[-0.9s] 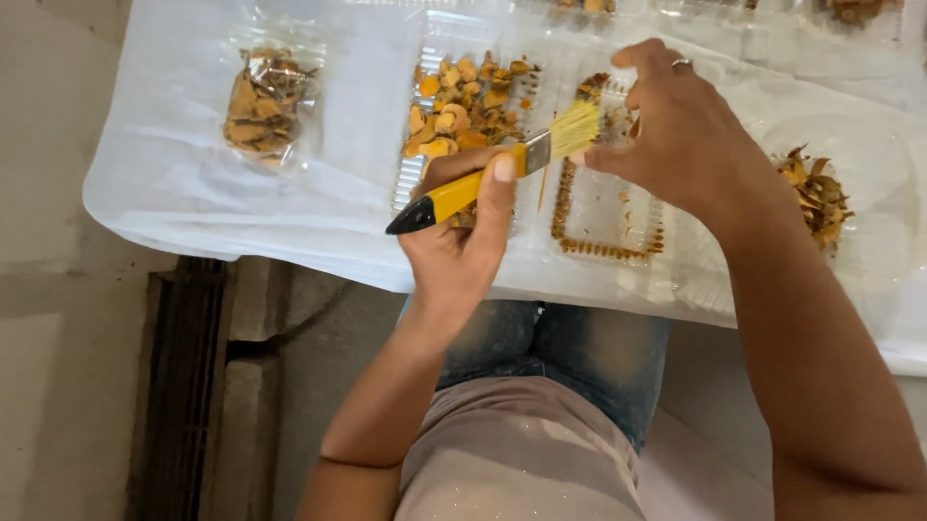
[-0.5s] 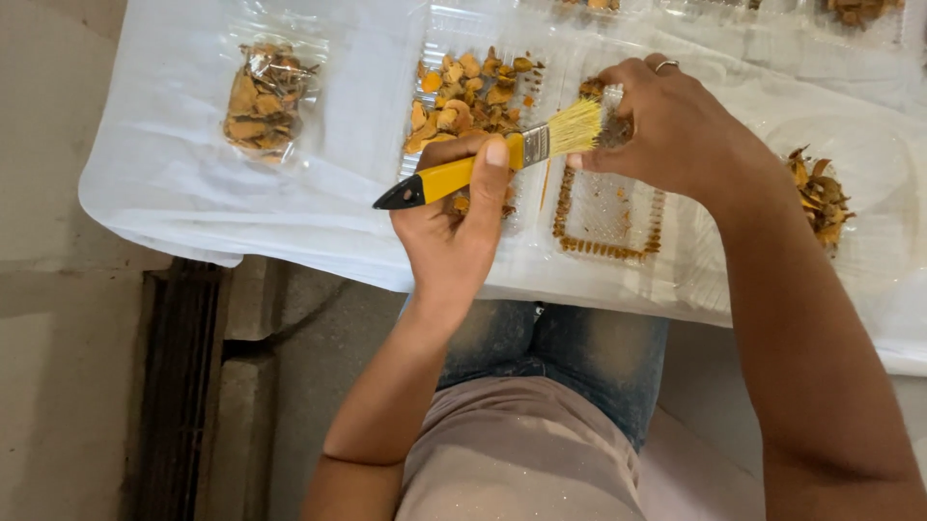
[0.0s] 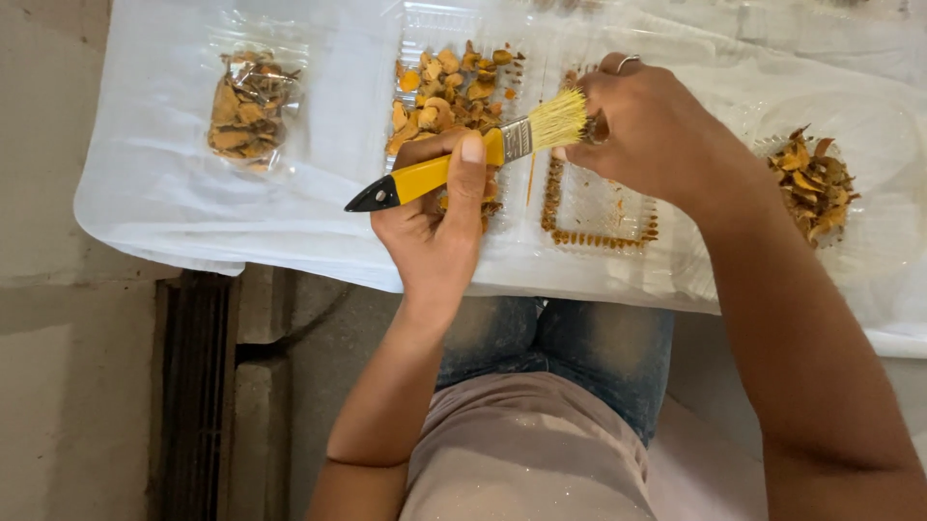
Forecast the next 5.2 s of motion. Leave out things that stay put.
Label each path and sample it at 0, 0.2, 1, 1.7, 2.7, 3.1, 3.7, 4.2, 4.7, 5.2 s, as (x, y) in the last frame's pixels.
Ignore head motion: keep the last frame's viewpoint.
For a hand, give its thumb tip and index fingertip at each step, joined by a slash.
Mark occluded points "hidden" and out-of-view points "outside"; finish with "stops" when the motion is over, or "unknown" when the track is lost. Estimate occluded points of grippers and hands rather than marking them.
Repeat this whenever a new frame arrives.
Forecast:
yellow paintbrush with black tip: (471, 155) (470, 154) (529, 154) (534, 132) (495, 176) (557, 206) (303, 321) (384, 329) (287, 252) (333, 64)
clear clamshell container with orange dried slices: (530, 148) (530, 148) (530, 148) (530, 148) (530, 148) (530, 148) (503, 196) (514, 227) (465, 230) (484, 200)
small bunch of dried root pieces: (595, 127) (587, 131) (650, 130) (652, 107) hidden hidden hidden hidden hidden hidden
left hand: (473, 153)/(475, 151) (470, 150)/(472, 150) (542, 146)/(547, 162) (538, 131)/(542, 130) (506, 178)/(507, 171) (579, 222)/(574, 185) (320, 296)/(359, 316) (431, 322)/(393, 357) (325, 260)/(315, 267) (380, 83)/(373, 70)
right hand: (567, 154)/(591, 132) (582, 147)/(593, 148) (653, 126)/(650, 102) (655, 100)/(652, 81) (899, 176)/(869, 167) (876, 183)/(865, 161) (556, 355)/(562, 338) (420, 430)/(441, 362) (614, 260)/(591, 227) (537, 315)/(546, 306)

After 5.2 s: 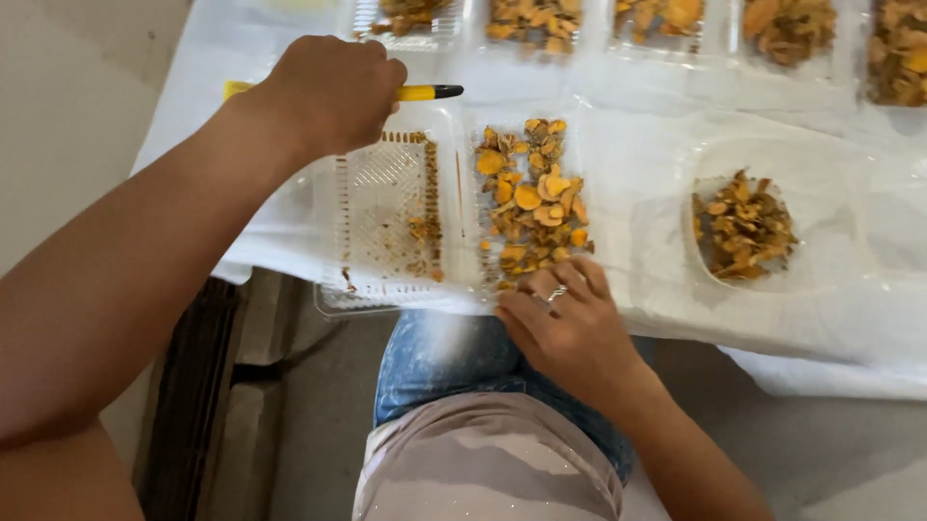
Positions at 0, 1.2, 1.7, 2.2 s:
yellow paintbrush with black tip: (340, 93) (350, 179) (359, 184) (265, 163)
clear clamshell container with orange dried slices: (461, 210) (453, 189) stops
clear plastic bowl of dried peel scraps: (747, 224) (793, 304) (791, 283) (786, 248)
left hand: (378, 110)/(374, 100) (388, 179)/(399, 145) (395, 185)/(399, 150) (308, 143)/(345, 112)
right hand: (498, 308)/(506, 300) (852, 353)/(862, 338) unknown

